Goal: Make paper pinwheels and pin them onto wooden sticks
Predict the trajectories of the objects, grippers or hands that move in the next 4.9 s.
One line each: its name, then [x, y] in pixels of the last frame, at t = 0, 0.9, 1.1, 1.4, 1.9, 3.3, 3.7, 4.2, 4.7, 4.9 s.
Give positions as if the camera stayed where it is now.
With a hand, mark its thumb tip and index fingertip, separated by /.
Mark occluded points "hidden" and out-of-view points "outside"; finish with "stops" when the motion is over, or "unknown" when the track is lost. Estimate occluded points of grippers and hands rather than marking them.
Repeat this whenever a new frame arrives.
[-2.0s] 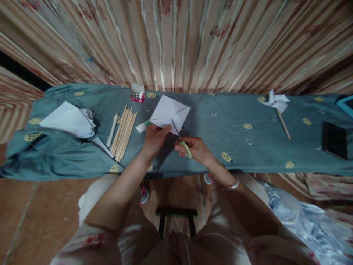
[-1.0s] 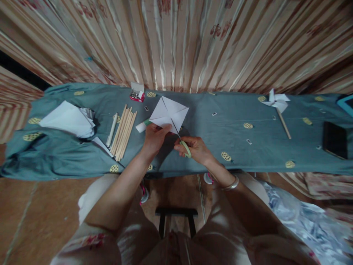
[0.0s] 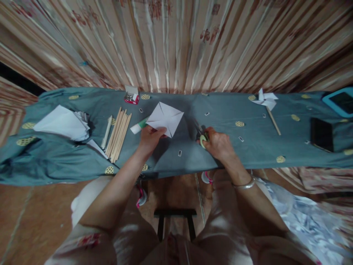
white paper square with diagonal slits: [165, 119] [178, 139] [178, 139] [178, 139] [178, 139] [177, 139] [181, 140] stops
green-handled scissors: [201, 135] [210, 133] [210, 133] [210, 134] [213, 135] stops
green and white glue stick: [141, 124] [147, 122] [146, 122] [146, 123] [169, 132] [186, 123] [186, 122] [184, 126] [182, 125] [181, 124]
white glue stick cap: [134, 130] [137, 129] [137, 129] [136, 129] [160, 145] [153, 130] stops
left hand: [167, 129]/[166, 128] [147, 129]/[146, 122] [144, 130]/[141, 121] [143, 129]/[142, 125] [166, 137]/[165, 138] [177, 158]/[179, 144] [179, 159]/[180, 146] unknown
right hand: [200, 139]/[204, 132] [212, 137]/[215, 134] [211, 136]/[216, 134] [212, 138]/[216, 135] [182, 134]/[180, 131] [187, 121]/[184, 123] [181, 131]/[185, 128] [178, 134]/[184, 131] stops

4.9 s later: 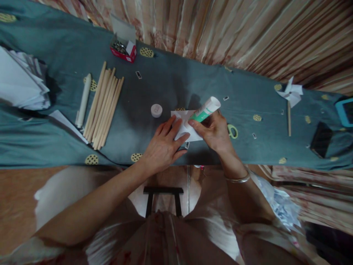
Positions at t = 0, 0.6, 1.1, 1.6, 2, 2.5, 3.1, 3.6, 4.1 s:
white paper square with diagonal slits: [187, 126] [186, 127] [185, 127] [185, 126] [186, 126] [186, 126] [186, 128] [185, 127] [196, 129]
green and white glue stick: [205, 110] [200, 111] [198, 115] [202, 116] [206, 114] [205, 112] [200, 113] [198, 114] [226, 105]
left hand: [185, 152]/[188, 136] [186, 152]/[188, 136] [186, 153]/[189, 137] [186, 153]/[189, 137] [186, 152]/[188, 137] [186, 152]/[188, 137] [186, 153]/[189, 137] [185, 151]/[189, 137] [182, 142]/[187, 123]
right hand: [188, 121]/[197, 119] [185, 122]/[195, 121] [184, 127]/[193, 123] [187, 128]/[195, 125] [190, 125]/[199, 122] [188, 122]/[195, 119] [185, 124]/[190, 117] [183, 126]/[192, 122] [212, 105]/[211, 111]

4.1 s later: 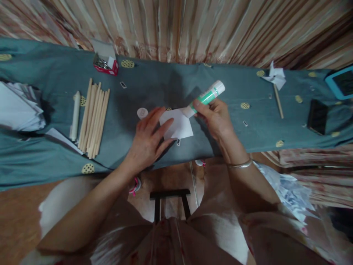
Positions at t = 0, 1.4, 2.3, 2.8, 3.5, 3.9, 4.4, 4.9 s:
white paper square with diagonal slits: [177, 124] [172, 130] [172, 130] [172, 130] [178, 124] [180, 122] [183, 127] [180, 128]
green and white glue stick: [206, 98] [179, 109] [171, 109] [160, 113] [141, 109] stops
white glue stick cap: [142, 113] [157, 117] [153, 118] [143, 123] [125, 116] stops
left hand: [171, 139]/[173, 121] [162, 125]/[156, 115] [159, 124]/[151, 118] [155, 122]/[149, 115] [157, 130]/[162, 124] [167, 132]/[169, 131] [176, 145]/[179, 144] [175, 146]/[179, 141]
right hand: [192, 100]/[194, 106] [183, 101]/[183, 107] [168, 106]/[170, 110] [154, 111]/[159, 113] [192, 126]/[185, 122] [194, 130]/[187, 125] [185, 144]/[182, 142] [181, 139]/[180, 141]

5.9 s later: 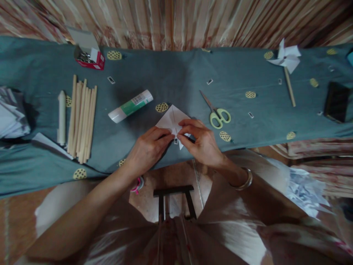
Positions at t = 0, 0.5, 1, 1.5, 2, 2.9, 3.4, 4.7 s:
left hand: [170, 142]/[175, 138] [170, 142]/[175, 138] [171, 141]/[176, 139] [171, 141]/[175, 140] [172, 141]/[175, 138] [175, 148]/[173, 140] [172, 146]/[171, 145] [174, 151]/[178, 147]
right hand: [179, 135]/[178, 138] [180, 135]/[179, 138] [182, 134]/[172, 132] [179, 138]/[167, 135] [187, 131]/[177, 119] [190, 132]/[182, 128] [194, 139]/[182, 132] [177, 137]/[177, 139]

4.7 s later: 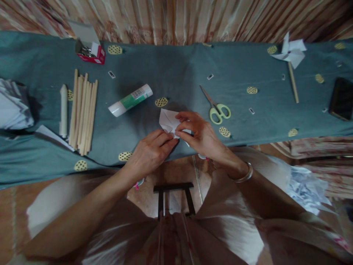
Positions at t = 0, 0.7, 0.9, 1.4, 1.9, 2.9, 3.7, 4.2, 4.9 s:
left hand: [173, 146]/[177, 142] [173, 145]/[177, 142] [173, 145]/[178, 142] [174, 145]/[178, 142] [174, 145]/[178, 142] [172, 143]/[174, 138] [172, 142]/[171, 137] [172, 142]/[171, 141] [171, 148]/[173, 146]
right hand: [176, 132]/[176, 134] [175, 133]/[177, 132] [176, 133]/[177, 132] [177, 133]/[176, 133] [178, 133]/[173, 134] [191, 125]/[178, 117] [188, 133]/[179, 130] [186, 139]/[179, 131] [182, 139]/[181, 141]

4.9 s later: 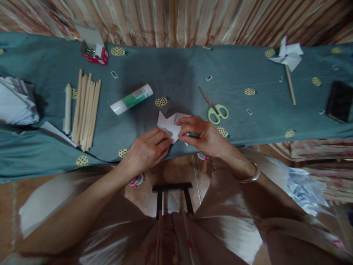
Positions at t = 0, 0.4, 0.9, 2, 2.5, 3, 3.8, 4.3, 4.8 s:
right hand: [181, 137]/[179, 140] [178, 132]/[177, 136] [178, 131]/[176, 135] [177, 130]/[176, 133] [177, 131]/[175, 132] [179, 132]/[171, 133] [178, 133]/[170, 133] [182, 133]/[171, 134] [190, 127]/[178, 122]

